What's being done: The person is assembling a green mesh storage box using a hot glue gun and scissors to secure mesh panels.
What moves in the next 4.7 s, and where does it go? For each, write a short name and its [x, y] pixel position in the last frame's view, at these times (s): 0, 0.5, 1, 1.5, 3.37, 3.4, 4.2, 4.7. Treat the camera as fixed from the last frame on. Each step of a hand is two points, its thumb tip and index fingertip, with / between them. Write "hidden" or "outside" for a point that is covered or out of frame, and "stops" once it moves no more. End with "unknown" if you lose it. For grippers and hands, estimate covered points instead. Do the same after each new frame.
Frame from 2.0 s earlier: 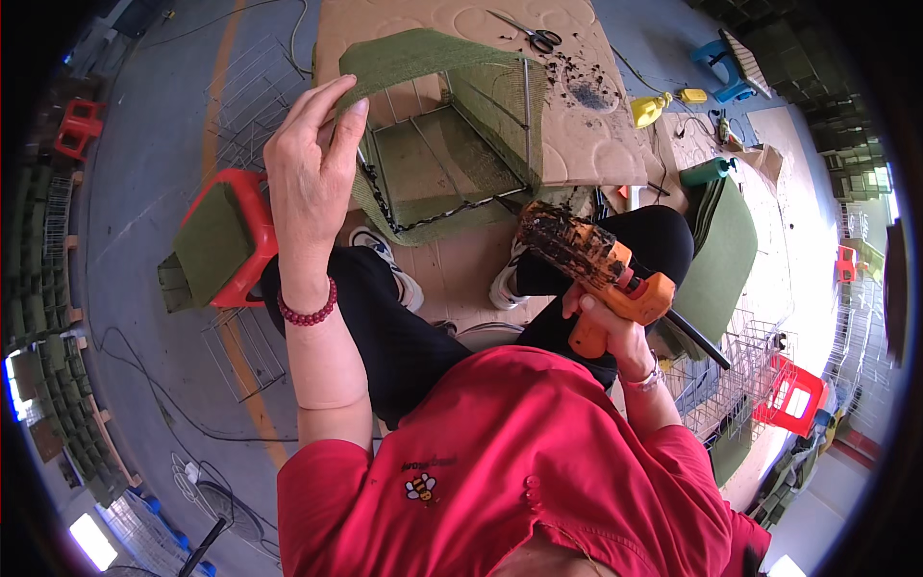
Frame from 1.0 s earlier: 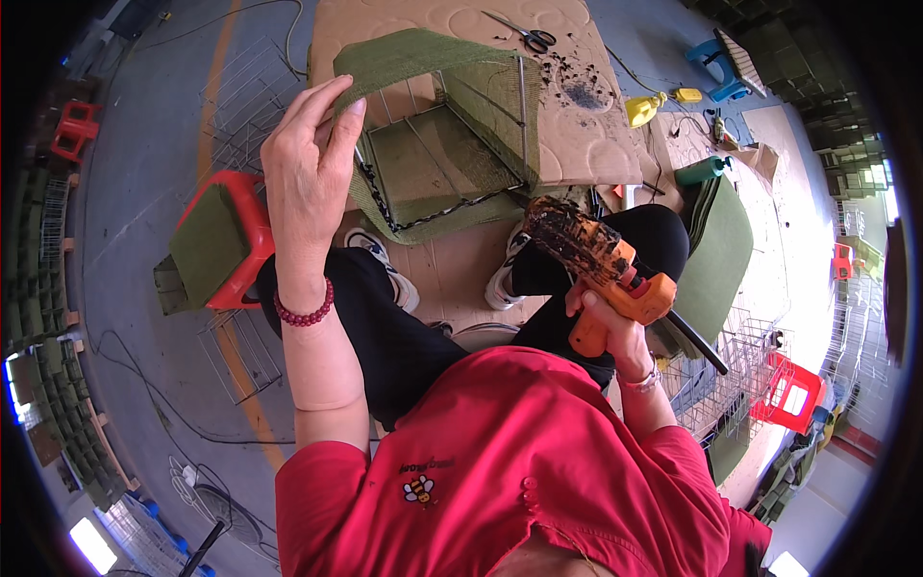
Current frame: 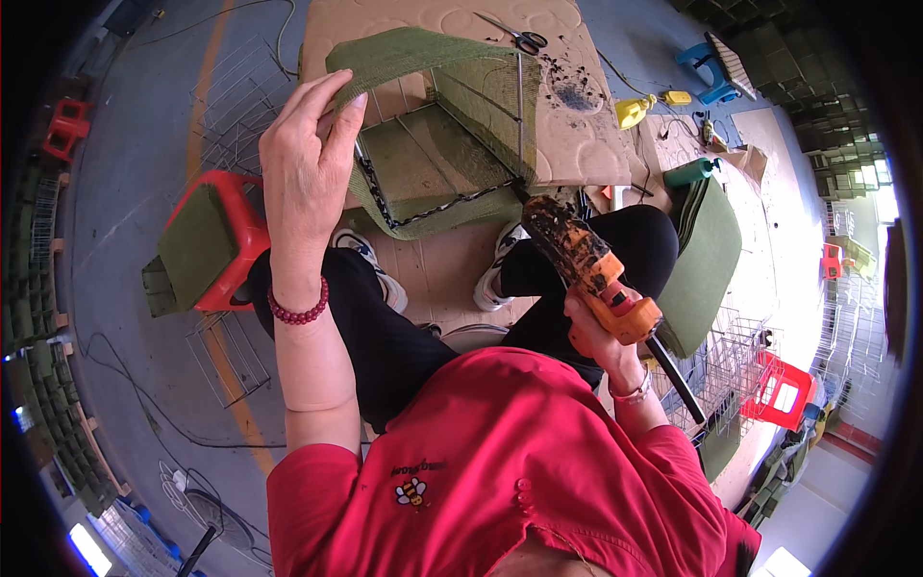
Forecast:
orange hot glue gun: [587, 271] [579, 273] [598, 261] [601, 253] [606, 226] [607, 226] [609, 230] [604, 241]
right hand: [565, 301]/[569, 295] [558, 304]/[561, 296] [574, 293]/[578, 285] [576, 286]/[581, 274] [581, 261]/[587, 253] [581, 264]/[586, 254] [581, 265]/[586, 250] [583, 276]/[584, 249]

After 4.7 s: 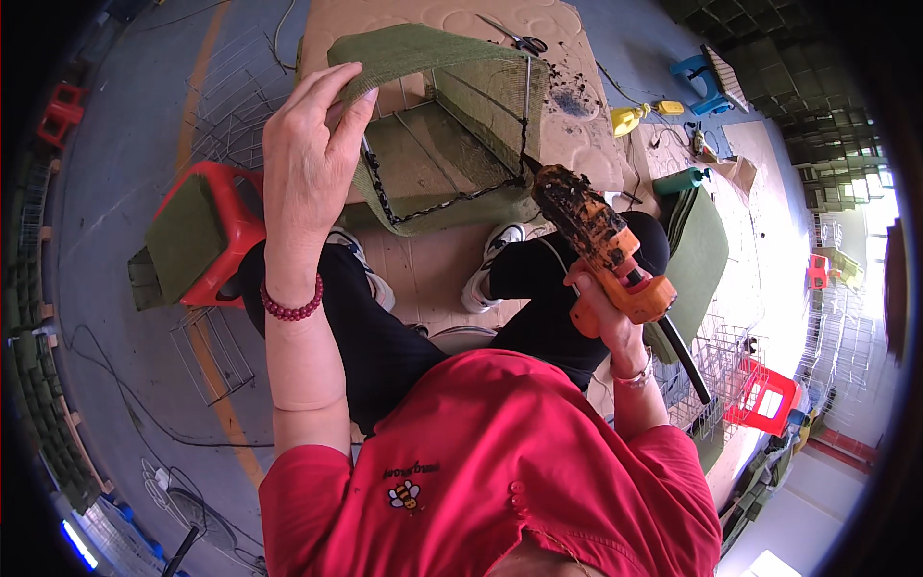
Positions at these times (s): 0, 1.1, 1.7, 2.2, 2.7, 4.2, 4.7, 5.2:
green mesh box with wire frame: [440, 127] [441, 128] [441, 129] [440, 129] [448, 132] [434, 119] [435, 120] [431, 61]
orange hot glue gun: [600, 245] [603, 235] [597, 255] [591, 265] [597, 266] [621, 203] [639, 204] [636, 141]
right hand: [579, 279]/[579, 253] [580, 269]/[584, 252] [576, 285]/[576, 266] [569, 296]/[572, 286] [576, 300]/[581, 289] [585, 238]/[585, 225] [603, 235]/[596, 225] [601, 163]/[620, 152]

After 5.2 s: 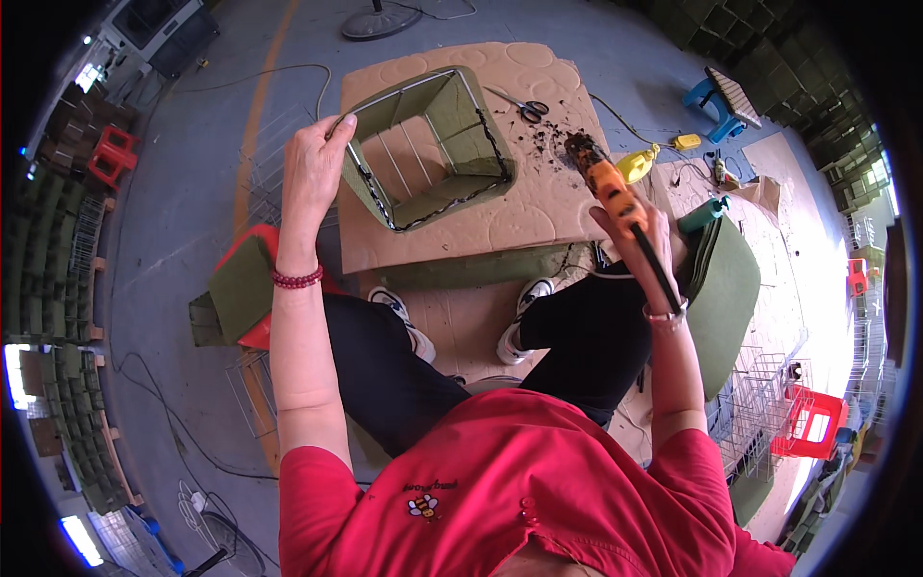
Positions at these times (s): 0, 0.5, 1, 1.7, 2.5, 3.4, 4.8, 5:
green mesh box with wire frame: [425, 150] [426, 136] [418, 132] stops
orange hot glue gun: [610, 188] [581, 194] stops
left hand: [351, 114]/[341, 134] [348, 103]/[346, 121] [269, 123]/[293, 126] [295, 194]/[304, 192] [243, 168]/[264, 169] unknown
right hand: [594, 213]/[613, 199] [578, 215]/[591, 185] [633, 182]/[639, 184] [649, 151]/[643, 164] [654, 145]/[651, 148] [473, 359]/[435, 196] [700, 228]/[595, 81] [588, 331]/[541, 139]

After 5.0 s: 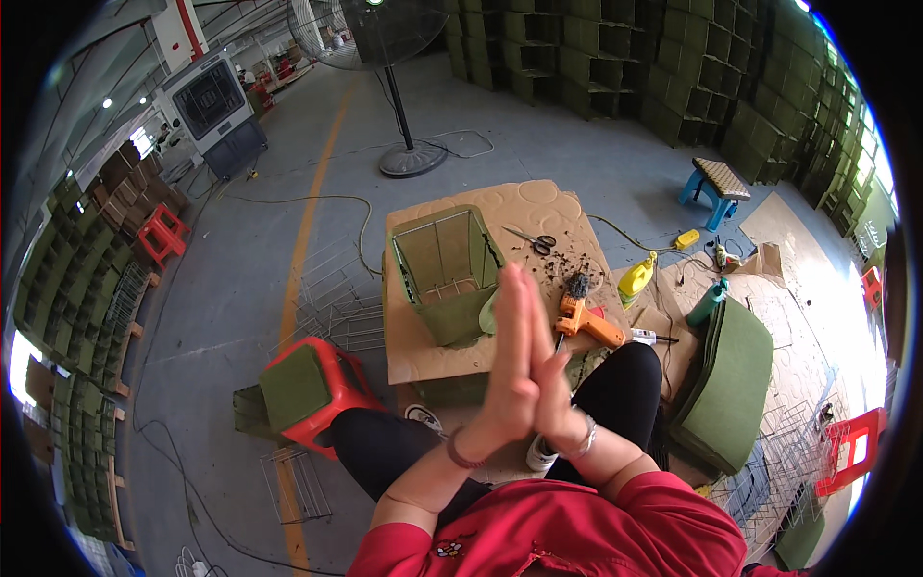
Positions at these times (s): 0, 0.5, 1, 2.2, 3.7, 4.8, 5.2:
left hand: [528, 384]/[513, 282] [567, 403]/[553, 294] [336, 315]/[351, 287] [465, 329]/[468, 317] [485, 322]/[481, 302] [487, 331]/[492, 316] [485, 328]/[490, 310]
right hand: [554, 371]/[528, 271] [609, 323]/[557, 247] [550, 275]/[529, 256] [514, 324]/[505, 305] [468, 220]/[466, 217] [480, 231]/[474, 226] [478, 232]/[472, 224]

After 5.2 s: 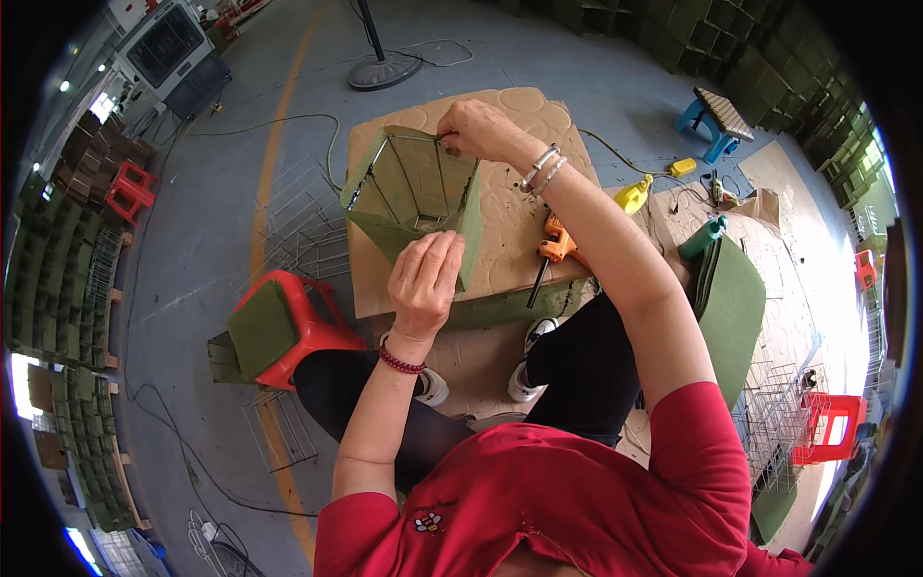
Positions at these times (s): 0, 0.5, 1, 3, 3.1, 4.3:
left hand: [453, 258]/[458, 237] [448, 243]/[454, 225] [447, 244]/[442, 227] [453, 250]/[442, 210] [454, 249]/[443, 208] [459, 240]/[440, 192]
right hand: [446, 142]/[439, 134] [444, 147]/[439, 142] [496, 232]/[479, 217] [478, 203]/[474, 202] [478, 201]/[473, 199] [491, 192]/[485, 185]

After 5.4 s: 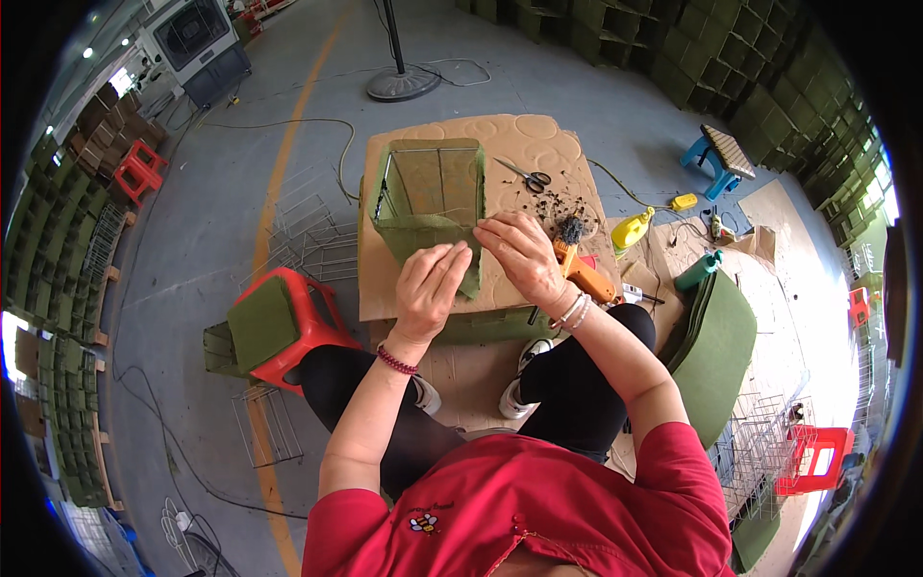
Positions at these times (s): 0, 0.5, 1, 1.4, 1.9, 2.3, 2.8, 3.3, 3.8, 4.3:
left hand: [458, 270]/[464, 247] [463, 235]/[473, 193] [427, 238]/[429, 214] [446, 234]/[454, 209] [446, 223]/[454, 193] [419, 235]/[430, 210] [429, 234]/[442, 205] [402, 240]/[416, 201] [422, 227]/[433, 199] [393, 242]/[398, 223]
right hand: [495, 251]/[481, 231] [487, 241]/[480, 231] [502, 247]/[495, 222] [480, 241]/[470, 224] [478, 224]/[472, 213] [459, 243]/[448, 209] [470, 238]/[464, 232] [434, 238]/[426, 217] [437, 229]/[441, 229] [450, 238]/[435, 215]

